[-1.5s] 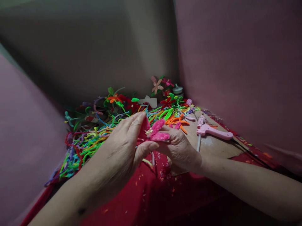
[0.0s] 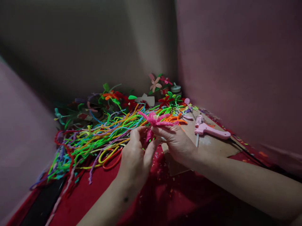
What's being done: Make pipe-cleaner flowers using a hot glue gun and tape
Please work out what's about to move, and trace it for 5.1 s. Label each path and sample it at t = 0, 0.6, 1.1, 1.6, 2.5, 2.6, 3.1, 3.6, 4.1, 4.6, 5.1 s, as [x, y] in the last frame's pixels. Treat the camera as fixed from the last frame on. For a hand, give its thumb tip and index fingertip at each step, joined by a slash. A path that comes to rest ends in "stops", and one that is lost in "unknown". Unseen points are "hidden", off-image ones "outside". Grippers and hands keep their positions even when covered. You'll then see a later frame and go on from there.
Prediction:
pink pipe-cleaner flower: [153, 121] [151, 125] [148, 125] [149, 128] [151, 126] [152, 126] [152, 126] [149, 134] [150, 132] [149, 135] [143, 151]
left hand: [156, 138]/[149, 130] [148, 138]/[150, 142] [149, 136]/[149, 142] [151, 141]/[152, 142] [150, 136]/[152, 143] [152, 136]/[153, 145] [152, 138]/[153, 144] [145, 146]/[144, 144] [142, 145]/[147, 143] [130, 139]/[134, 123] [121, 129]/[130, 124]
right hand: [153, 129]/[152, 129] [149, 133]/[147, 132] [150, 133]/[146, 135] [148, 135]/[146, 134] [150, 134]/[147, 136] [150, 134]/[147, 134] [151, 134]/[142, 134] [147, 141]/[142, 145] [150, 139]/[143, 140] [149, 144]/[142, 143] [146, 156]/[141, 159]

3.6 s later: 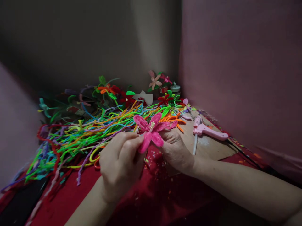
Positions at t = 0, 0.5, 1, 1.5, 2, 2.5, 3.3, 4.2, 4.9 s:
pink pipe-cleaner flower: [150, 131] [152, 129] [151, 132] [144, 149] [142, 159] [154, 154] [151, 139] [158, 122] [152, 124]
left hand: [145, 144]/[146, 142] [142, 143]/[148, 141] [129, 135]/[136, 117] [121, 124]/[131, 118] [151, 135]/[145, 140] [162, 146]/[167, 146] [162, 152]/[156, 121] [157, 140]/[152, 133] [153, 133]/[153, 141]
right hand: [149, 138]/[142, 143] [151, 137]/[144, 138] [151, 141]/[143, 140] [147, 154]/[141, 158] [148, 160]/[145, 168] [149, 158]/[149, 165] [162, 160]/[152, 157] [154, 127]/[146, 127] [151, 133]/[144, 130]

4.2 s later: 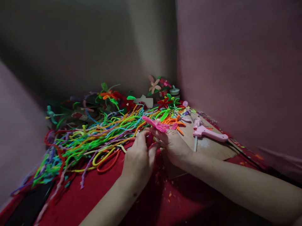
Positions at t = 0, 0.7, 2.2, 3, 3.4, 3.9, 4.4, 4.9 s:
pink pipe-cleaner flower: [157, 126] [151, 127] [149, 129] stops
left hand: [156, 143]/[152, 136] [151, 136]/[152, 144] [150, 141]/[150, 145] [149, 140]/[151, 144] [148, 146]/[149, 148] [148, 144]/[151, 146] [148, 140]/[147, 150] [148, 141]/[151, 146]
right hand: [152, 130]/[146, 131] [149, 136]/[143, 133] [148, 139]/[142, 136] [149, 138]/[143, 137] [149, 137]/[144, 137] [147, 140]/[143, 138] [147, 139]/[136, 139] [149, 138]/[140, 139]

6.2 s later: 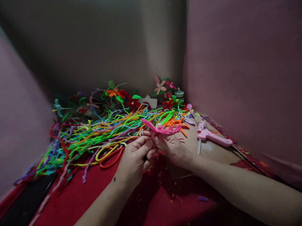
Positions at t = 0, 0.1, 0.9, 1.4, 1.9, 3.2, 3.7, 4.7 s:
pink pipe-cleaner flower: [157, 129] [156, 129] [158, 131] [158, 130] [158, 128] [158, 128] [158, 131] [156, 137]
left hand: [155, 140]/[154, 144] [154, 140]/[154, 142] [152, 146]/[154, 151] [156, 143]/[156, 149] [154, 142]/[157, 147] [155, 143]/[154, 138] [152, 145]/[155, 148] [150, 150]/[155, 150]
right hand: [154, 138]/[145, 140] [154, 139]/[145, 137] [155, 138]/[148, 135] [154, 138]/[147, 138] [156, 134]/[148, 134] [156, 135]/[149, 135] [154, 138]/[147, 135] [152, 147]/[148, 144]

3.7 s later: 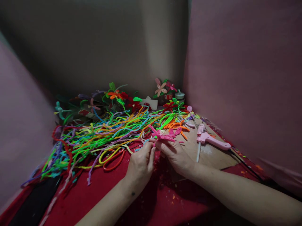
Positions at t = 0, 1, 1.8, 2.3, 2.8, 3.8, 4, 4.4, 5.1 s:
pink pipe-cleaner flower: [160, 136] [158, 142] [156, 141] [156, 142] [158, 141] [157, 139] [157, 139] [156, 138] [159, 139]
left hand: [155, 150]/[157, 152] [153, 155]/[157, 156] [153, 153]/[154, 160] [151, 154]/[152, 163] [155, 158]/[155, 162] [152, 153]/[153, 161] [153, 151]/[151, 163] [152, 153]/[152, 162] [154, 157]/[156, 157]
right hand: [157, 144]/[149, 141] [155, 153]/[151, 149] [153, 154]/[148, 151] [155, 153]/[150, 155] [155, 152]/[153, 149] [153, 150]/[148, 151] [153, 149]/[148, 149] [154, 150]/[151, 154] [156, 148]/[151, 149]

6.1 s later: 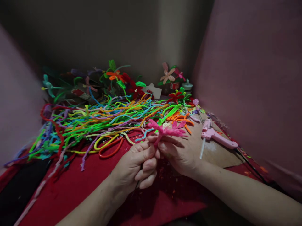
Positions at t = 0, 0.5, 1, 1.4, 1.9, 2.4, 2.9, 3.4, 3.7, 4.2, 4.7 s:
pink pipe-cleaner flower: [165, 131] [165, 131] [162, 130] [163, 129] [161, 129] [167, 120] [178, 100] [180, 100] [181, 100] [169, 113] [166, 118]
small roll of clear tape: hidden hidden hidden hidden hidden [169, 143] [175, 127] [176, 124] [177, 124] hidden hidden
green pipe-cleaner leaf: hidden hidden hidden hidden hidden hidden [155, 135] [152, 111] [153, 111] [162, 114] [157, 118]
left hand: [156, 145]/[158, 154] [157, 151]/[158, 144] [157, 147]/[157, 156] [155, 144]/[156, 154] [155, 146]/[158, 156] [154, 142]/[155, 145] [140, 149]/[149, 142] [145, 128]/[146, 130] [149, 128]/[151, 118] [165, 132]/[160, 126] [155, 136]/[157, 136]
right hand: [158, 144]/[151, 140] [159, 143]/[156, 140] [156, 146]/[149, 142] [158, 143]/[151, 141] [158, 146]/[154, 150] [164, 132]/[159, 133] [172, 112]/[165, 110] [174, 111]/[168, 110] [175, 110]/[170, 110] [167, 122]/[160, 123] [161, 129]/[156, 130]

